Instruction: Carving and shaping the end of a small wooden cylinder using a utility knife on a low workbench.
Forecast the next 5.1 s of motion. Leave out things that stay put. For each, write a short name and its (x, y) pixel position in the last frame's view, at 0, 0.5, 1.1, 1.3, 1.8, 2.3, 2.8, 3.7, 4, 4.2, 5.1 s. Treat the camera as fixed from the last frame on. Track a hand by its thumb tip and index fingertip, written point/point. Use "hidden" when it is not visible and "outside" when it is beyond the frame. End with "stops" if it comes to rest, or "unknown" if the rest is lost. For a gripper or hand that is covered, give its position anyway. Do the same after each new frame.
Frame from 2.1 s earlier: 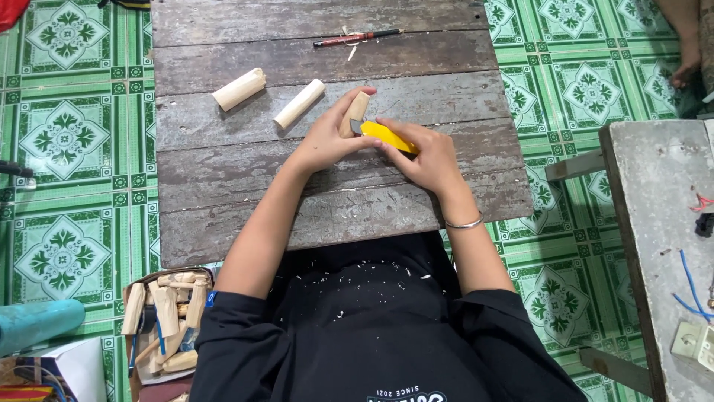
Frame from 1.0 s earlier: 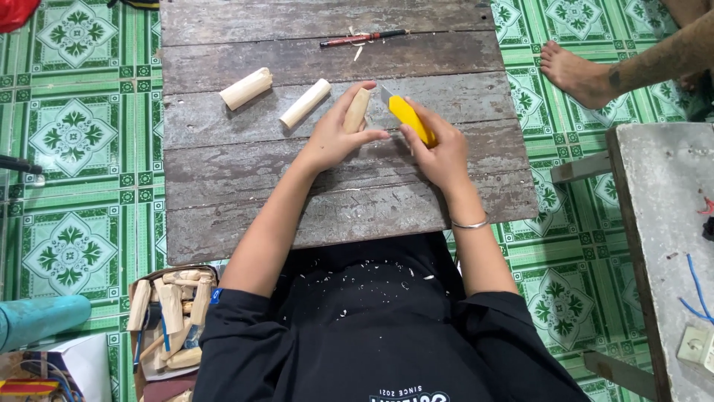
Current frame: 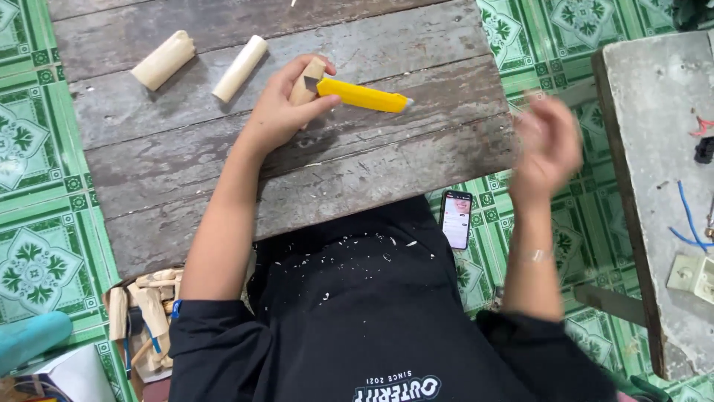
yellow utility knife: (359, 96) (358, 92) (358, 93) (360, 93) (361, 94) (361, 98) (359, 96) (348, 112) (354, 114) (352, 117) (359, 116)
left hand: (334, 106)/(330, 77) (334, 103)/(333, 72) (334, 103)/(335, 74) (334, 103)/(335, 75) (336, 105)/(337, 77) (336, 106)/(336, 77) (343, 105)/(336, 67) (344, 121)/(341, 73) (341, 120)/(348, 60) (339, 123)/(347, 68) (344, 119)/(343, 53)
right hand: (529, 120)/(532, 102) (493, 207)/(486, 200) (479, 208)/(485, 203) (477, 212)/(475, 216) (534, 174)/(532, 168) (499, 211)/(505, 202) (372, 135)/(388, 77) (354, 131)/(353, 91) (359, 129)/(359, 95) (359, 130)/(357, 98) (363, 127)/(367, 92)

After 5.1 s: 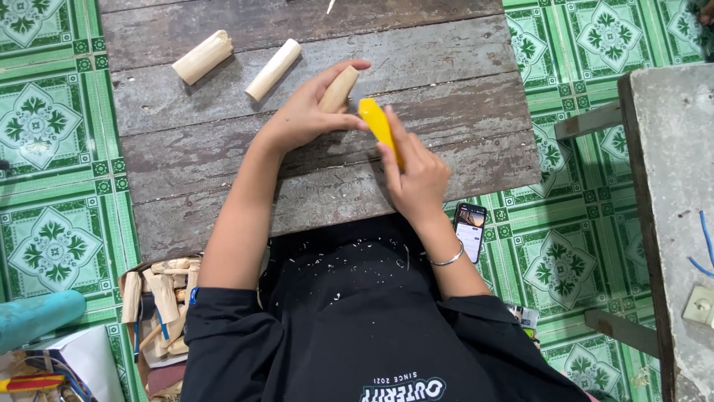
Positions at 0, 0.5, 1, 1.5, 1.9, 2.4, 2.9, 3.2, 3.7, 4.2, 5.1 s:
tapered wooden cylinder: (338, 89) (345, 102) (346, 98) (345, 103) (348, 102) (347, 99) (350, 100) (349, 101) (350, 100) (354, 93) (351, 87)
yellow utility knife: (379, 130) (376, 129) (376, 131) (382, 129) (365, 140) (377, 145) (381, 145) (381, 145) (382, 146) (384, 141) (385, 135)
left hand: (363, 131)/(369, 64) (364, 138)/(373, 93) (365, 138)/(375, 76) (372, 131)/(371, 89) (360, 141)/(374, 95) (359, 139)/(373, 93) (362, 141)/(377, 93) (363, 141)/(376, 93) (364, 141)/(376, 92) (373, 138)/(377, 81) (370, 126)/(378, 70)
right hand: (382, 140)/(389, 106) (380, 146)/(384, 111) (380, 146)/(382, 112) (383, 145)/(388, 109) (364, 156)/(369, 119) (519, 207)/(517, 203) (483, 229)/(487, 225) (481, 230)/(488, 223) (486, 229)/(487, 225) (486, 220)/(489, 220) (485, 214)/(490, 211)

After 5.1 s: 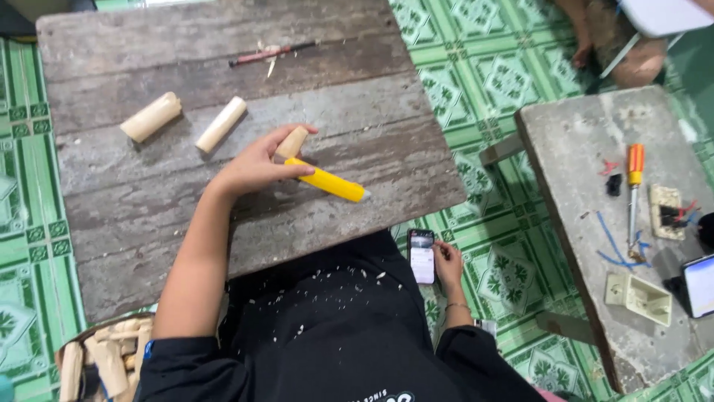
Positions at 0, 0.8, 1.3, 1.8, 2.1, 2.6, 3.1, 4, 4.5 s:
tapered wooden cylinder: (291, 143) (292, 144) (293, 141) (274, 135) (253, 120) (270, 128) stops
yellow utility knife: (326, 181) (324, 179) (325, 177) (301, 164) (284, 134) (298, 144) (299, 135) (298, 132) (297, 143)
left hand: (311, 174)/(313, 127) (313, 174)/(316, 129) (310, 173)/(316, 132) (300, 160)/(295, 117) (291, 146)/(259, 86) (303, 157)/(284, 97) (308, 145)/(284, 90) (303, 144)/(283, 99) (305, 151)/(284, 96)
right hand: (433, 246)/(437, 243) (429, 249)/(433, 245) (488, 229)/(488, 224) (315, 181)/(304, 150) (285, 150)/(283, 124) (303, 127)/(323, 147) (317, 118)/(330, 152) (317, 120)/(327, 151) (312, 125)/(328, 155)

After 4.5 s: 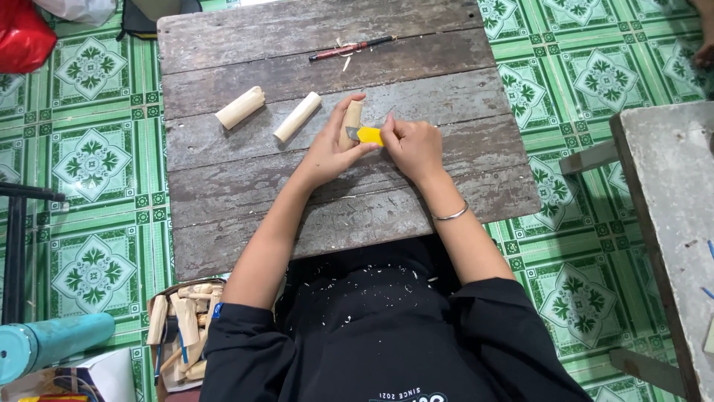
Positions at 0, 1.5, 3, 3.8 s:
yellow utility knife: (371, 136) (392, 143) stops
left hand: (378, 143)/(363, 91) (375, 147)/(373, 118) stops
right hand: (387, 119)/(400, 149) (558, 250)/(554, 251) (472, 297)/(493, 275) (482, 285)/(494, 271)

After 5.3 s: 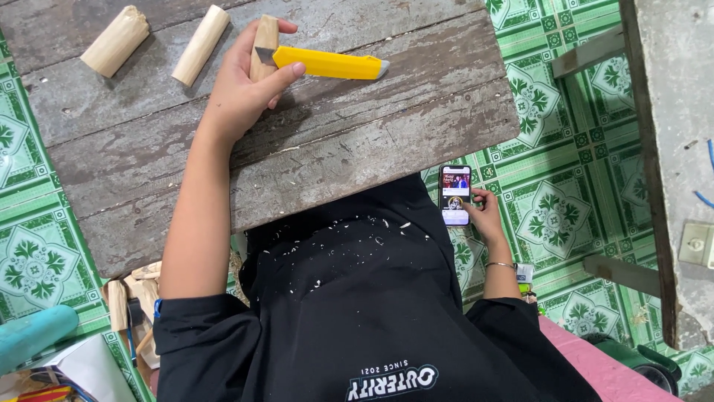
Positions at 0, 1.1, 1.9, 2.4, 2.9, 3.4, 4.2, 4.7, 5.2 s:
left hand: (301, 74)/(292, 29) (302, 73)/(293, 26) (301, 72)/(293, 23) (301, 73)/(293, 24) (302, 72)/(292, 24) (300, 71)/(291, 23) (300, 72)/(291, 22) (307, 72)/(284, 9) (307, 73)/(285, 8)
right hand: (464, 206)/(472, 191) (468, 180)/(474, 193) (481, 181)/(472, 190) (438, 172)/(471, 163) (437, 175)/(470, 163) (437, 184)/(474, 165) (529, 172)/(522, 163) (529, 187)/(514, 172) (479, 168)/(490, 179)

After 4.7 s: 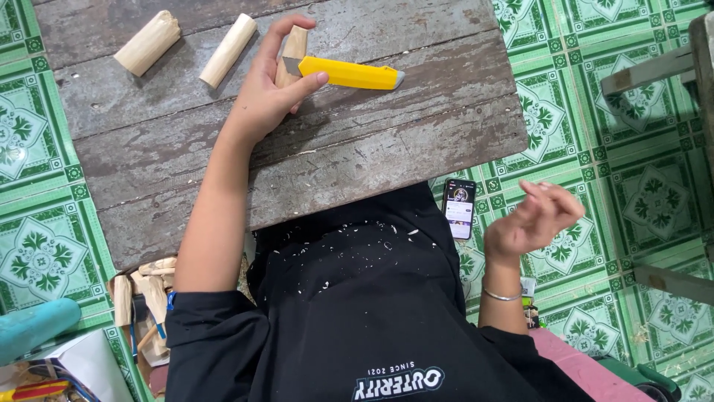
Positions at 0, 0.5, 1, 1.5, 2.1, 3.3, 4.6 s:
right hand: (533, 198)/(519, 184) (485, 180)/(496, 191) (473, 181)/(482, 189) (470, 179)/(473, 175) (480, 201)/(458, 200) (445, 191)/(477, 184) (366, 94)/(361, 61)

